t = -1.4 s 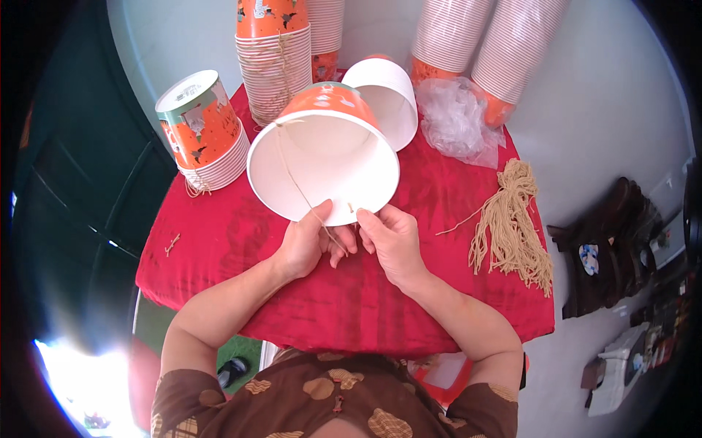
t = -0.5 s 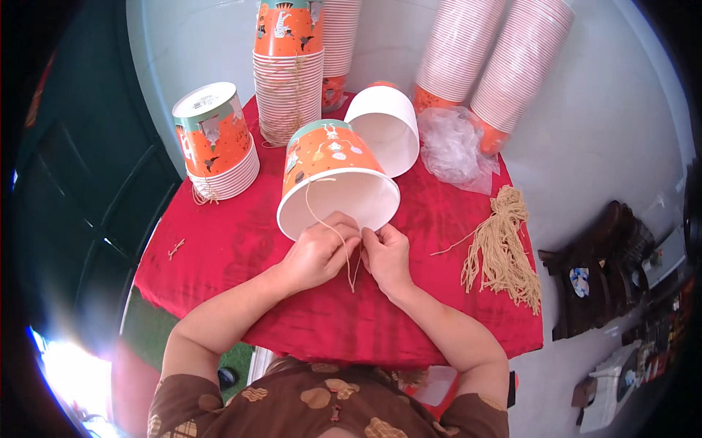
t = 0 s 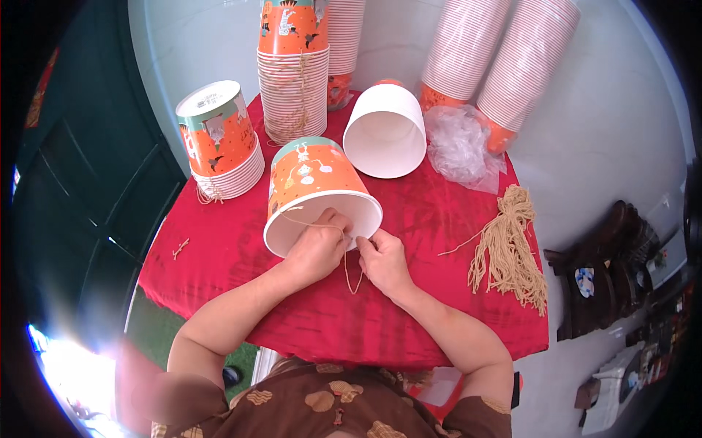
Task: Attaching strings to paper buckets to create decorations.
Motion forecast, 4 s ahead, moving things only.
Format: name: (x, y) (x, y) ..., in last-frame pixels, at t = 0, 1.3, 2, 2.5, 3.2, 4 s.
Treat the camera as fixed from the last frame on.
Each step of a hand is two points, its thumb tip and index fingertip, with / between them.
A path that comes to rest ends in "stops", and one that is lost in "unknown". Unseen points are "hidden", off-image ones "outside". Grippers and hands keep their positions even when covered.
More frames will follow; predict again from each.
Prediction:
tan twine string: (338, 229) (339, 242) (343, 238) (337, 254) (326, 267) (328, 260)
left hand: (344, 237)/(345, 230) (334, 243)/(337, 244) (351, 247)/(351, 251) (351, 250)/(348, 256) (349, 253)/(347, 255) (349, 250)/(347, 249)
right hand: (359, 236)/(355, 241) (369, 239)/(375, 252) (364, 245)/(367, 262) (365, 272)/(371, 283) (367, 247)/(364, 248) (355, 259)/(362, 262)

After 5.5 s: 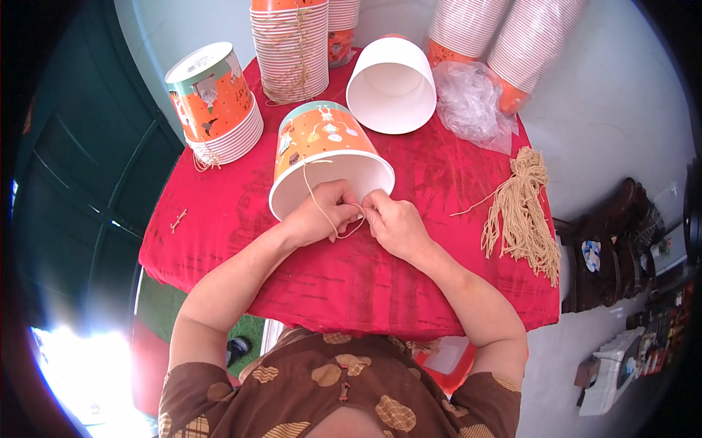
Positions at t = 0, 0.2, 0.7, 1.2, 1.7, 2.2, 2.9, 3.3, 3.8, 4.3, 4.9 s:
tan twine string: (330, 222) (328, 219) (327, 221) (332, 222) (336, 221) (333, 220) (330, 220) (331, 216) (335, 209) (333, 206) (331, 205)
left hand: (357, 211)/(353, 213) (355, 209)/(351, 211) (354, 211)/(350, 210) (350, 214)/(353, 208) (352, 206)/(355, 198) (348, 204)/(346, 197) (353, 207)/(348, 200) (349, 205)/(344, 200) (344, 197)/(340, 197) (341, 191)/(337, 192) (340, 193)/(334, 195)
right hand: (365, 209)/(369, 206) (362, 217)/(365, 218) (369, 208)/(373, 210) (368, 201)/(367, 197) (367, 201)/(363, 196) (367, 199)/(362, 192) (367, 208)/(362, 200) (363, 213)/(366, 207) (361, 223)/(364, 219) (366, 223)/(366, 220) (370, 222)/(373, 222)

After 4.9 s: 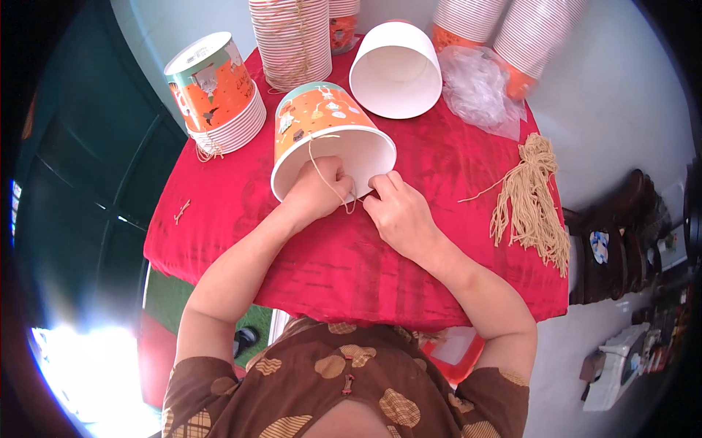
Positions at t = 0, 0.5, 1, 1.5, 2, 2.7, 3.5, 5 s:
tan twine string: (336, 192) (344, 186) (346, 186) (344, 187) (351, 178) (340, 172) (338, 188) (343, 192)
left hand: (345, 179)/(339, 182) (361, 184)/(354, 191) (357, 184)/(348, 194) (356, 184)/(348, 195) (354, 185)/(349, 198) (356, 183)/(350, 196) (355, 200)/(353, 197) (359, 195)/(355, 200)
right hand: (376, 208)/(379, 208) (373, 205)/(376, 205) (372, 203)/(371, 202) (361, 214)/(368, 205) (375, 203)/(375, 198) stops

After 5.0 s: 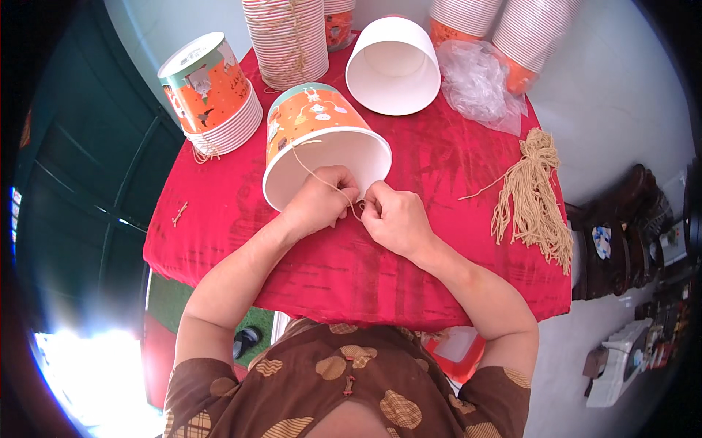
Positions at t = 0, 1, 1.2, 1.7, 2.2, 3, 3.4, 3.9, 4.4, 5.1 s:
right hand: (369, 203)/(373, 202) (363, 203)/(367, 199) (365, 203)/(369, 201) (365, 201)/(369, 195) (363, 198)/(367, 198) stops

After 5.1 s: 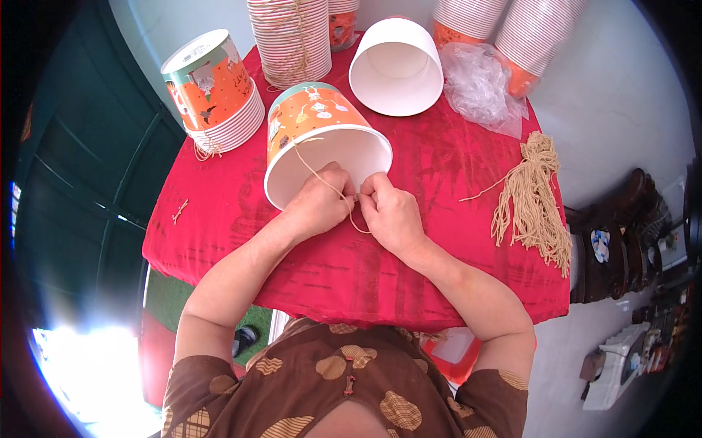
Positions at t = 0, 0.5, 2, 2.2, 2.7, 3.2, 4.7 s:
left hand: (348, 199)/(345, 199) (349, 199)/(346, 199) (351, 198)/(345, 197) (353, 203)/(347, 200) (347, 198)/(341, 199) (339, 192)/(337, 192) (340, 186)/(337, 186)

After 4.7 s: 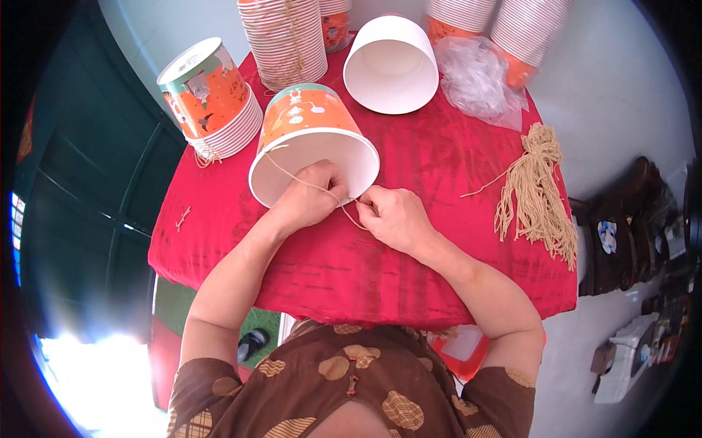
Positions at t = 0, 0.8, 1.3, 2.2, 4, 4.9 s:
orange printed paper bucket: (313, 147) (311, 149) (310, 149) (315, 149) (328, 141) (330, 143)
tan twine string: (329, 193) (334, 187) (334, 186) (335, 190) (343, 188) (353, 193)
left hand: (340, 187)/(337, 187) (352, 183)/(345, 188) (352, 178)/(348, 188) (354, 183)/(347, 192) (372, 214)/(368, 214) (380, 207)/(375, 207)
right hand: (366, 205)/(368, 204) (368, 203)/(369, 203) (373, 202)/(370, 202) (368, 192)/(368, 193) (378, 179)/(381, 196) unknown

